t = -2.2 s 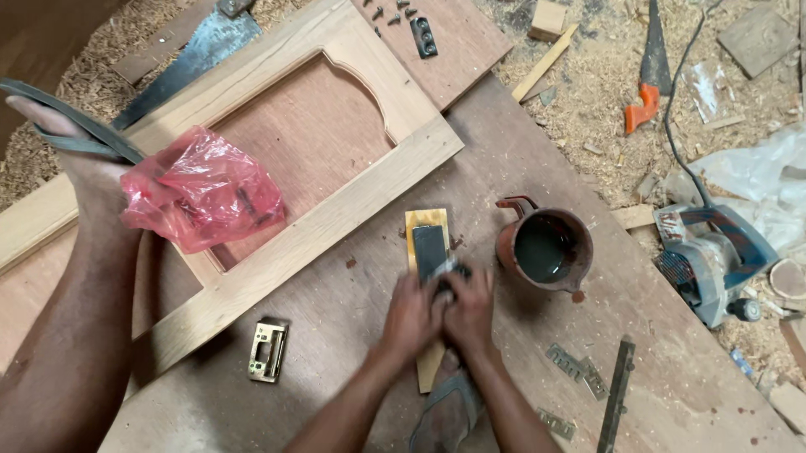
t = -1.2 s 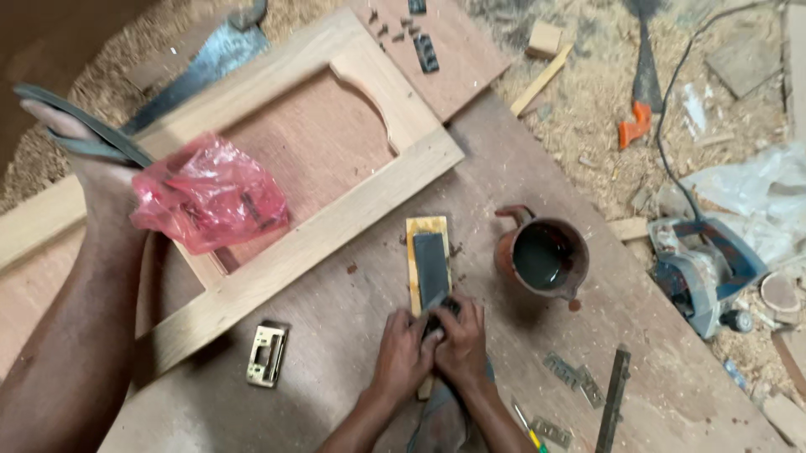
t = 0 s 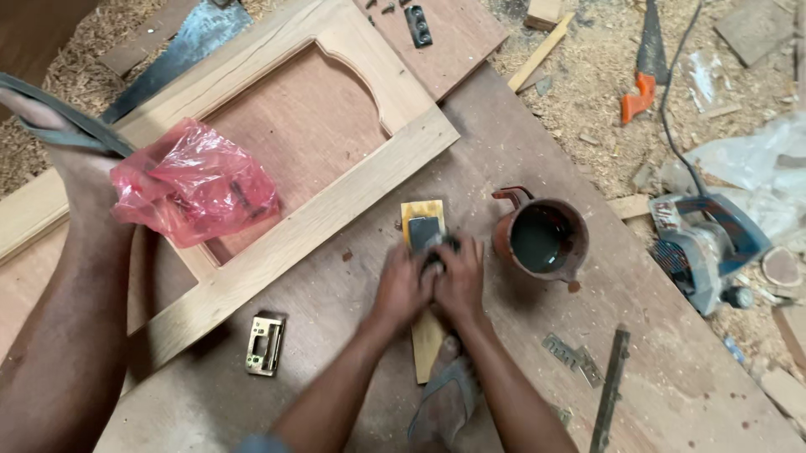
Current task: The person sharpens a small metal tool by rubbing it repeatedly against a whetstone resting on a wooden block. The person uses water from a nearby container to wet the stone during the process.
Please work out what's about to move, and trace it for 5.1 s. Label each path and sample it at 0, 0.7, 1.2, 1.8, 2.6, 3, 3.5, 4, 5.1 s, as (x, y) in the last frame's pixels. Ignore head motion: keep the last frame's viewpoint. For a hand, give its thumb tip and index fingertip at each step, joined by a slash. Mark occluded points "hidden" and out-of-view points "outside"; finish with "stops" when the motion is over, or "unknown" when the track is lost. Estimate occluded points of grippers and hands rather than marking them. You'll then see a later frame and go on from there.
small metal blade in black holder: (438, 250) (446, 242) (450, 231) (451, 241) (445, 318) (446, 303) (447, 259) (449, 238) (446, 237)
left hand: (433, 269)/(429, 248) (441, 258)/(436, 244) (443, 251)/(439, 238) (446, 254)/(444, 238) (441, 335)/(435, 310) (441, 323)/(437, 304) (444, 274)/(441, 255) (443, 256)/(439, 235) (440, 254)/(438, 237)
right hand: (440, 268)/(435, 250) (445, 256)/(441, 237) (448, 243)/(445, 225) (449, 254)/(447, 232) (443, 332)/(439, 311) (448, 318)/(441, 298) (448, 272)/(443, 250) (448, 247)/(443, 228) (445, 254)/(439, 233)

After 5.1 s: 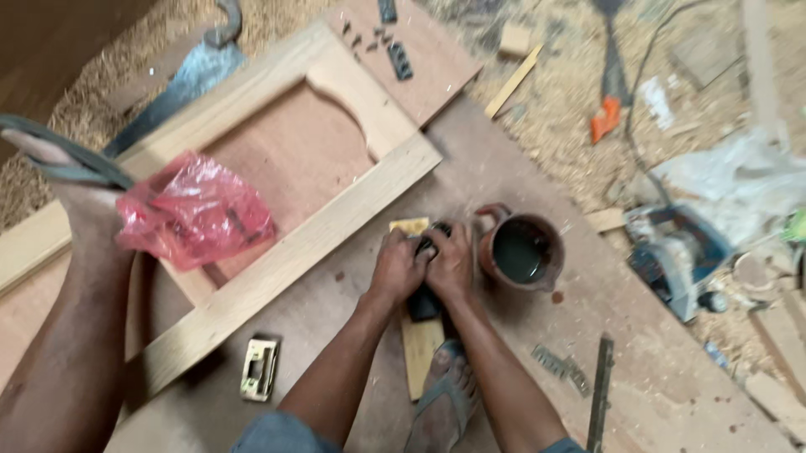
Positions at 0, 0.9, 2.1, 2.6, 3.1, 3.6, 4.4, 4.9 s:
small metal blade in black holder: (433, 237) (449, 287) (448, 253) (458, 289) (447, 307) (440, 316) (441, 228) (441, 237)
left hand: (427, 254)/(425, 237) (442, 313)/(436, 291) (443, 275)/(438, 255) (453, 312)/(449, 287) (442, 329)/(437, 307) (436, 343)/(429, 321) (436, 250)/(432, 235) (435, 256)/(432, 238)
right hand: (433, 254)/(427, 233) (448, 307)/(442, 287) (450, 269)/(443, 250) (458, 308)/(453, 286) (448, 322)/(443, 301) (442, 335)/(435, 312) (439, 245)/(434, 225) (441, 261)/(434, 243)

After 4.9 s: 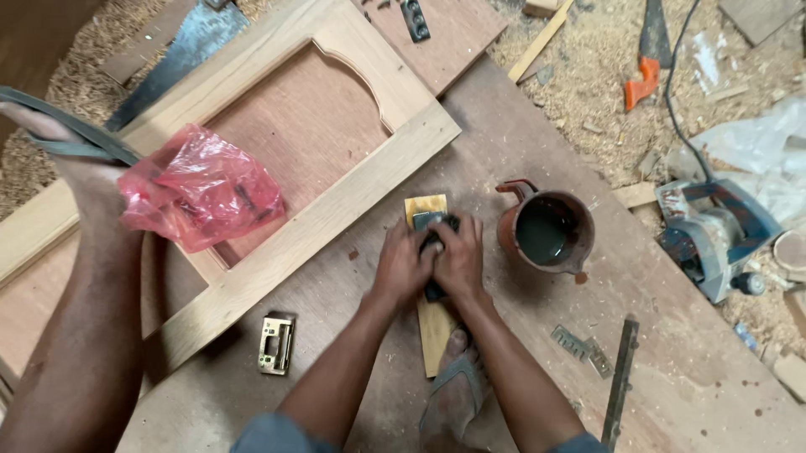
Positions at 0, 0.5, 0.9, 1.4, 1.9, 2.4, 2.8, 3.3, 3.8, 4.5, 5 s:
small metal blade in black holder: (440, 232) (435, 265) (434, 314) (440, 302) (453, 258) (504, 342) (512, 452) outside outside hidden hidden
yellowish wooden block: (435, 308) (435, 308) (435, 308) (435, 308) (435, 308) (435, 308) (427, 337) (424, 313) (430, 326) (428, 305) (427, 312)
left hand: (434, 250)/(430, 233) (432, 286)/(428, 266) (430, 333)/(424, 311) (434, 324)/(428, 302) (445, 275)/(433, 251) (387, 382)/(377, 363) (449, 386)/(401, 363) (436, 348)/(390, 334) (422, 387)/(390, 357) (423, 395)/(398, 363) (419, 411)/(407, 363)
right hand: (440, 255)/(433, 237) (438, 282)/(431, 261) (435, 328)/(428, 306) (439, 317)/(432, 297) (452, 260)/(452, 237) (478, 367)/(513, 320) outside/(531, 421) outside outside/(672, 432) outside outside

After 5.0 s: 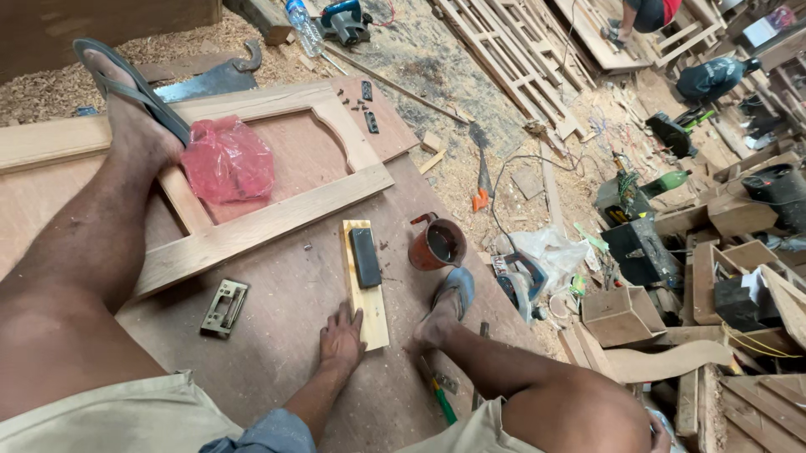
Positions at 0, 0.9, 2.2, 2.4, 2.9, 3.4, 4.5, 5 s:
small metal blade in black holder: hidden (441, 277) (402, 226) (431, 215) (422, 225) (421, 224) (367, 229) (368, 247)
dark gray whetstone: (365, 257) (346, 258) (351, 212) (356, 214) (358, 208) (365, 196) stops
yellowish wooden block: (366, 289) (347, 270) stops
left hand: (364, 348)/(358, 310) (373, 289)/(372, 269) (357, 232)/(354, 222) (356, 237)/(352, 226) (355, 240)/(353, 236) (342, 241)/(332, 216) (363, 238)/(357, 228) (365, 258)/(358, 245)
right hand: (615, 403)/(655, 403) (445, 276)/(439, 268) (410, 226)/(402, 226) (428, 217)/(441, 209) (415, 231)/(426, 228) (414, 239)/(441, 216) (364, 239)/(364, 225) (364, 255)/(363, 241)

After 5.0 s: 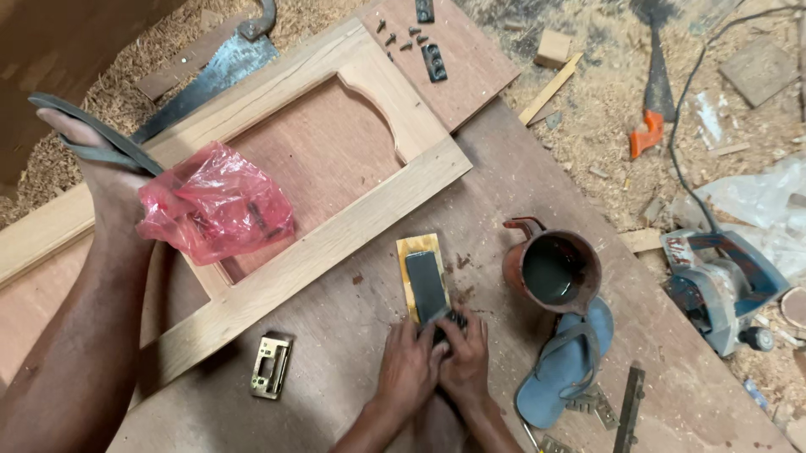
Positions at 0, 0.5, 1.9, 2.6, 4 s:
small metal blade in black holder: (447, 325) (445, 328) (442, 273) (442, 337) (450, 265)
left hand: (441, 349)/(431, 319) (439, 353)/(429, 326) (438, 291)/(432, 274) (437, 356)/(429, 327) (446, 279)/(440, 258)
right hand: (441, 337)/(439, 314) (440, 341)/(439, 319) (439, 284)/(436, 265) (439, 346)/(436, 321) (449, 274)/(443, 255)

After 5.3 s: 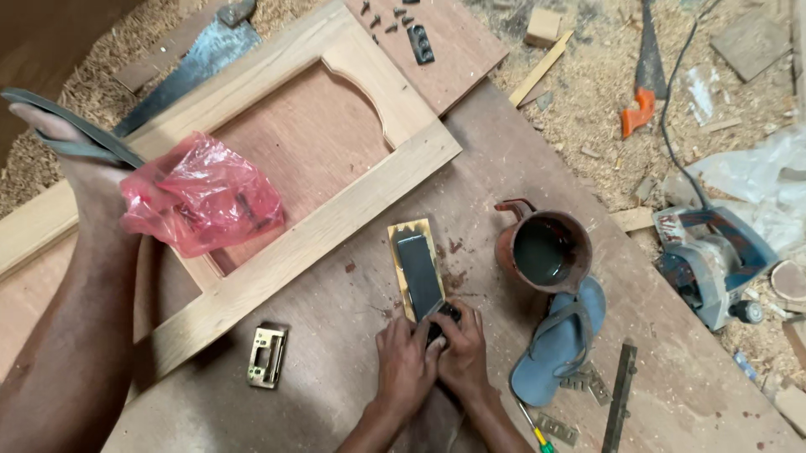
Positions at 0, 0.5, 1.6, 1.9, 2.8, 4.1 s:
small metal blade in black holder: (440, 318) (442, 321) (440, 326) (438, 258) (453, 291) (458, 259)
left hand: (437, 345)/(428, 319) (440, 342)/(431, 318) (438, 353)/(427, 327) (437, 278)/(429, 260) (452, 315)/(441, 292) (455, 278)/(447, 264)
right hand: (437, 336)/(433, 313) (441, 337)/(436, 313) (442, 345)/(435, 321) (440, 270)/(435, 249) (456, 309)/(449, 285) (460, 273)/(452, 254)

